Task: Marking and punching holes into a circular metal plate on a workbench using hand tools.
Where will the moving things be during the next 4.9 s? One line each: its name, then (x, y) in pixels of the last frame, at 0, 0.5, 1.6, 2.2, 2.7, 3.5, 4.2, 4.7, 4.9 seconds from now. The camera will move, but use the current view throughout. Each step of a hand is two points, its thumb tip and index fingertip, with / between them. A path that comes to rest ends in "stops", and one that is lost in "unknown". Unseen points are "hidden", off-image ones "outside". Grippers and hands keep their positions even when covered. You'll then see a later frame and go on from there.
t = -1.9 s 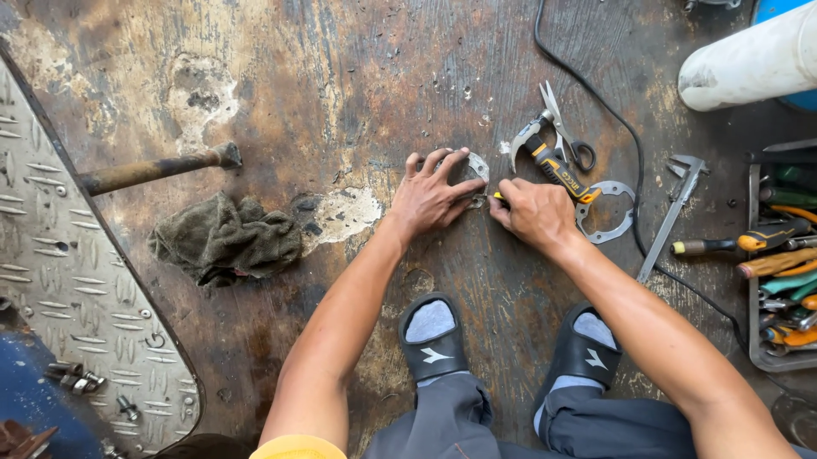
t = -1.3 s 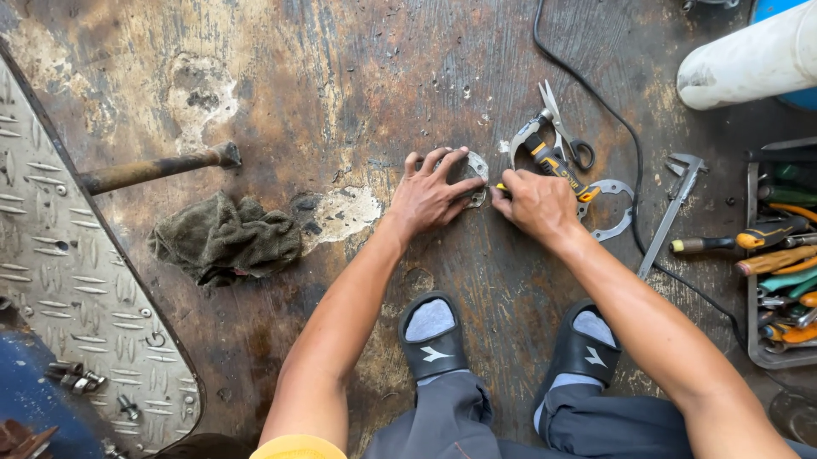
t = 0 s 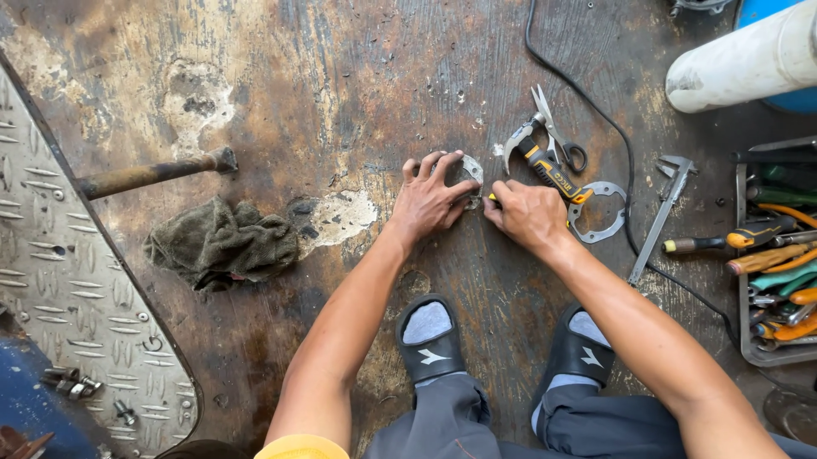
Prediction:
yellow and black stubby claw hammer: (540, 163) (540, 163) (538, 153) (554, 149) (524, 173) (507, 169) (476, 163) (476, 157) (516, 146)
yellow utility knife: (494, 198) (492, 200) (520, 218) stops
left hand: (467, 199)/(473, 183) (466, 199)/(473, 182) (429, 160)/(436, 122) (446, 197)/(449, 195) (446, 193)/(449, 157) (447, 199)/(434, 157) (445, 202)/(429, 167) (443, 201)/(429, 167) (444, 195)/(433, 155)
right hand: (492, 205)/(506, 201) (491, 207)/(504, 203) (539, 175)/(550, 147) (545, 168)/(554, 154) (518, 184)/(523, 166) (503, 179)/(507, 160) (479, 170)/(480, 151) (478, 166)/(479, 149) (517, 162)/(519, 148)

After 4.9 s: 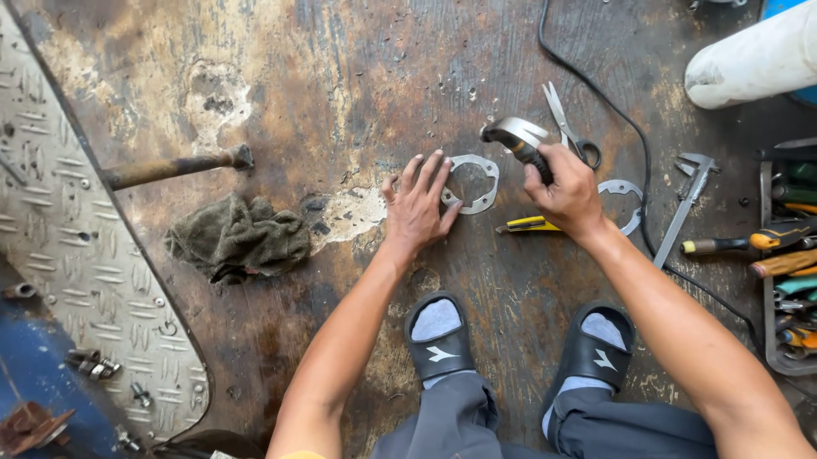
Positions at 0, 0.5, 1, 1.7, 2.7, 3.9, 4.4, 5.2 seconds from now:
gray metal ring gasket: (468, 184) (472, 183) (471, 182) (472, 190) (514, 236) (516, 249) (512, 248) (512, 236)
yellow and black stubby claw hammer: (529, 150) (544, 185) (543, 183) (564, 163) (571, 161) (556, 171) (556, 167) (558, 157)
left hand: (459, 200)/(447, 160) (465, 199)/(467, 161) (464, 199)/(466, 160) (483, 178)/(473, 169) (521, 197)/(518, 195) (519, 211)/(519, 211) (496, 169)/(508, 197) (499, 193)/(503, 205)
right hand: (531, 167)/(533, 152) (544, 197)/(549, 178) (543, 193)/(548, 176) (560, 176)/(565, 166) (541, 211)/(558, 177) (542, 219)/(553, 182) (543, 223)/(553, 181) (541, 206)/(553, 167)

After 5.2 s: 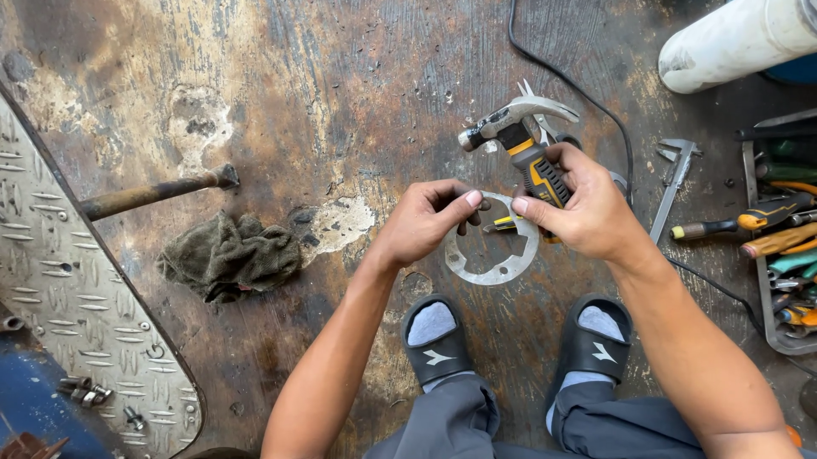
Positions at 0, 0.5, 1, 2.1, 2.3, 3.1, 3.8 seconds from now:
gray metal ring gasket: (492, 238) (484, 187) (460, 157) (446, 166) (443, 172) stops
yellow and black stubby claw hammer: (531, 158) (542, 133) (525, 165) (501, 177) (483, 191) (494, 199) (476, 200)
left hand: (474, 197)/(480, 209) (469, 220)/(464, 211) (433, 164)/(418, 144) (424, 185)/(419, 157) (420, 189)/(419, 161) (425, 190)/(420, 163) (416, 184)/(421, 164)
right hand: (517, 207)/(528, 168) (521, 170)/(543, 139) (514, 180)/(529, 162) (500, 191)/(508, 175) (486, 204)/(489, 188) (496, 209)/(498, 197) (481, 212)/(476, 197)

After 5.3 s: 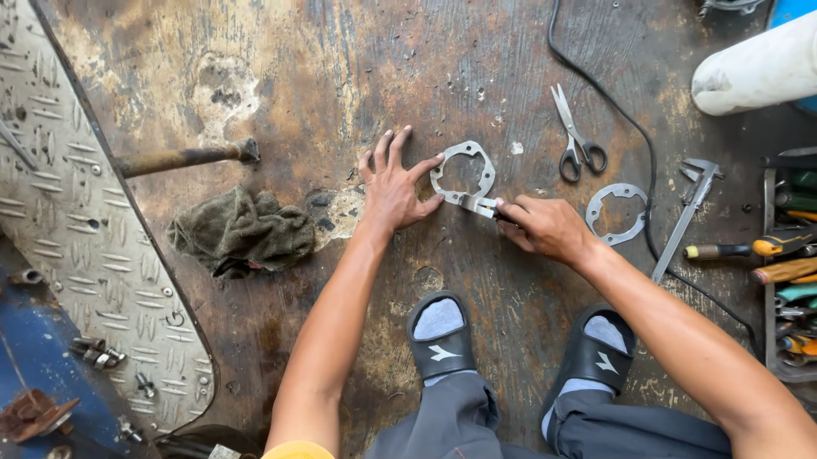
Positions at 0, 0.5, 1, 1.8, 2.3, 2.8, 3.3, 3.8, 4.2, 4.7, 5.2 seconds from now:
gray metal ring gasket: (462, 173) (460, 172) (462, 173) (467, 171) (464, 171) (464, 169) (485, 170) (499, 176) (497, 180) (484, 171) (458, 179)
yellow and black stubby claw hammer: (493, 210) (520, 196) (529, 179) (517, 143) (532, 139) (545, 133) (573, 138) stops
left hand: (439, 196)/(437, 159) (458, 191)/(450, 151) (468, 194)/(460, 149) (470, 193)/(465, 144) (471, 186)/(460, 140) (454, 190)/(438, 152) (471, 183)/(472, 187) (454, 170)/(459, 149) (471, 162)/(474, 165) (453, 159)/(460, 157) (432, 171)/(434, 167)
right hand: (504, 221)/(502, 206) (517, 210)/(520, 198) (523, 195)/(528, 184) (517, 163)/(520, 152) (531, 159)/(538, 144) (539, 159)/(546, 140) (552, 147)/(515, 154) (533, 170)/(536, 157) (533, 176)/(537, 167) (565, 143)/(555, 143) (542, 238)/(539, 210)

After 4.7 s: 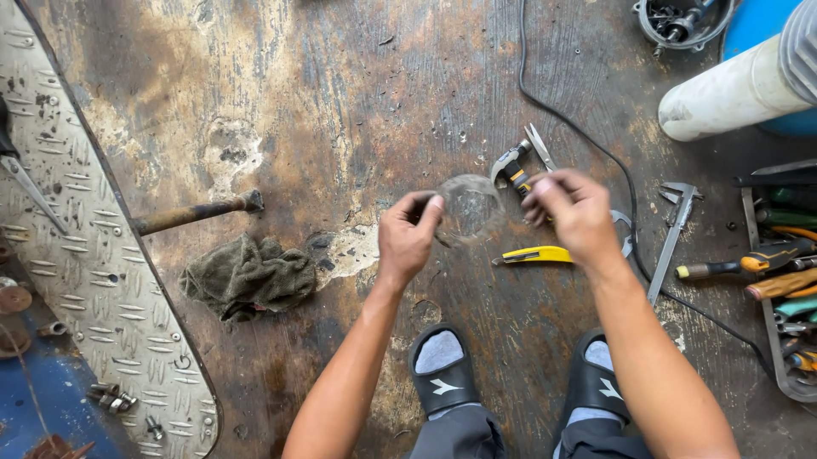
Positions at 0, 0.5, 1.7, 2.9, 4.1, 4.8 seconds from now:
gray metal ring gasket: (467, 210) (447, 218) (466, 241) (467, 235) stops
yellow utility knife: (537, 255) (522, 265) (497, 229) (453, 240) (454, 233) (455, 233)
left hand: (438, 201)/(444, 198) (422, 211)/(424, 208) (439, 243)/(436, 234) (450, 255)/(448, 245) stops
right hand: (539, 181)/(530, 182) (535, 268)/(530, 242) (494, 232)/(505, 216) (459, 245)/(471, 245) (459, 240)/(475, 242) (463, 240)/(478, 242)

